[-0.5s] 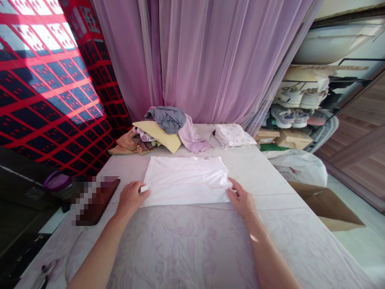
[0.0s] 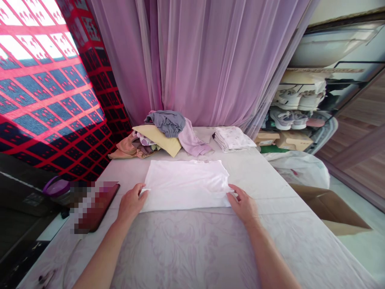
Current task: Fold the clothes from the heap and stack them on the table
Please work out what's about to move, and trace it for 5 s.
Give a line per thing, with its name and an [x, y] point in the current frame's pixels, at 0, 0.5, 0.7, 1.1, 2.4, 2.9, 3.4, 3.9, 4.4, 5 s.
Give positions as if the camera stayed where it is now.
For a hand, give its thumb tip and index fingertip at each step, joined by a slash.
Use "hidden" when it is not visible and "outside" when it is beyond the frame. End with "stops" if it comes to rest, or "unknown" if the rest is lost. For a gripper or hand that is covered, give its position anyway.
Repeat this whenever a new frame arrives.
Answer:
left hand: [145, 190]/[145, 186] [146, 191]/[146, 186] [157, 196]/[161, 193] [149, 194]/[153, 189] [147, 187]/[145, 184] [145, 191]/[144, 187] unknown
right hand: [230, 194]/[228, 186] [233, 193]/[233, 184] [231, 193]/[231, 188] [231, 193]/[230, 193] [229, 192]/[230, 188] [229, 193]/[230, 189] [229, 193]/[230, 188] [230, 193]/[228, 187] [217, 197]/[216, 201] [228, 173]/[225, 174]

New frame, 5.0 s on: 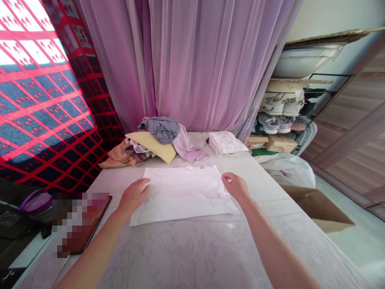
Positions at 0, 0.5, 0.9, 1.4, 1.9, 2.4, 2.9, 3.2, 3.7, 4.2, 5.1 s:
left hand: [148, 185]/[150, 181] [149, 170]/[149, 169] [142, 175]/[144, 175] [141, 187]/[146, 186] [140, 190]/[145, 188] [151, 186]/[157, 184] [159, 191]/[160, 182] [158, 189]/[160, 182] [146, 182]/[145, 181] [157, 187]/[160, 180] [167, 197]/[167, 185]
right hand: [224, 178]/[221, 179] [213, 168]/[214, 169] [222, 175]/[217, 174] [226, 182]/[217, 181] [205, 182]/[201, 184] [218, 171]/[214, 171] [224, 183]/[218, 187] [219, 174]/[219, 173] [219, 176]/[217, 171] [207, 176]/[205, 170] [186, 195]/[187, 185]

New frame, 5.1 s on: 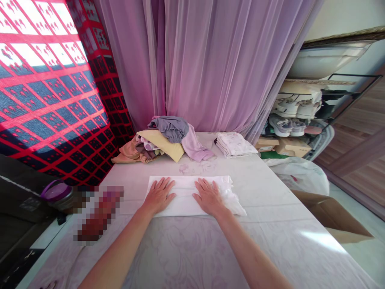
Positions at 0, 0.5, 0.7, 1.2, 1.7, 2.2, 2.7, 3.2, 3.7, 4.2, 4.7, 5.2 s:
white T-shirt: [189, 196] [189, 196] [189, 196] [188, 197] [191, 196] [192, 197] [203, 197] [216, 195] [217, 195] [214, 197] [183, 162] [183, 186]
left hand: [175, 194]/[174, 182] [175, 193]/[174, 182] [175, 193]/[171, 181] [149, 186]/[148, 183] [154, 190]/[151, 191] [157, 187]/[158, 185] [172, 186]/[173, 181] [182, 194]/[181, 193] [200, 199]/[197, 201] [196, 198]/[197, 195] [174, 183]/[183, 176] [165, 191]/[166, 191]
right hand: [194, 193]/[194, 183] [191, 190]/[191, 180] [188, 187]/[189, 178] [192, 187]/[188, 183] [180, 193]/[174, 190] [161, 184]/[158, 180] [184, 181]/[180, 179] [228, 183]/[226, 183] [225, 180]/[220, 170] [203, 181]/[198, 179] [204, 172]/[196, 167] [202, 185]/[200, 183]

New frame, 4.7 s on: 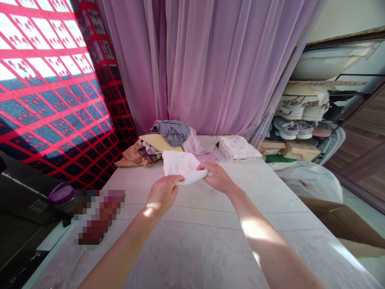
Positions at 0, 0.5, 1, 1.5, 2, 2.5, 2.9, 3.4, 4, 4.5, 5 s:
white T-shirt: [182, 167] [184, 191] [184, 192] [187, 192] [186, 182] [179, 147] [183, 135] [178, 176] [179, 182] [203, 197] [199, 195]
left hand: [174, 188]/[184, 181] [166, 196]/[167, 195] [172, 192]/[170, 194] [181, 181]/[180, 181] [178, 174]/[178, 174] [133, 133]/[132, 130] [106, 107]/[104, 106] [156, 147]/[148, 139] [152, 191]/[150, 195] [180, 196]/[177, 198] [156, 167]/[154, 172]
right hand: [205, 177]/[196, 172] [203, 190]/[202, 188] [201, 191]/[200, 188] [192, 179]/[190, 176] [197, 161]/[194, 158] [222, 124]/[222, 116] [239, 117]/[260, 84] [203, 147]/[205, 137] [212, 190]/[212, 192] [239, 179]/[243, 174] [232, 186]/[235, 177]

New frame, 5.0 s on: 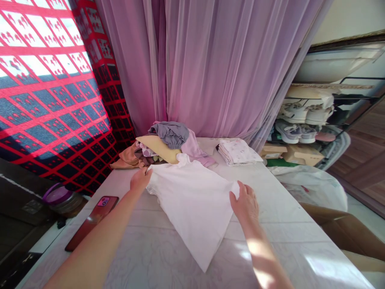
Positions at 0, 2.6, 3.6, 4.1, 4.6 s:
white T-shirt: [196, 201] [182, 208] stops
right hand: [231, 192]/[234, 182] [232, 243]/[225, 246] [217, 174]/[219, 174] [208, 172]/[208, 168] [202, 182]/[204, 174]

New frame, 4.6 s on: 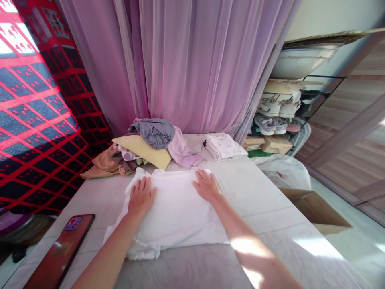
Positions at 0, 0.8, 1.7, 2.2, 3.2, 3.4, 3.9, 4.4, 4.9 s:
left hand: [154, 188]/[149, 179] [156, 187]/[154, 179] [170, 185]/[168, 175] [170, 185]/[168, 175] [160, 202]/[158, 188] [159, 206]/[156, 191] [157, 206]/[156, 193] [124, 204]/[122, 207] [126, 197]/[126, 201]
right hand: [192, 181]/[194, 172] [207, 169]/[208, 169] [207, 166]/[208, 165] [201, 176]/[202, 168] [204, 185]/[205, 175] [177, 194]/[179, 181] [209, 201]/[210, 188] [209, 223]/[207, 225] [209, 225]/[207, 226]

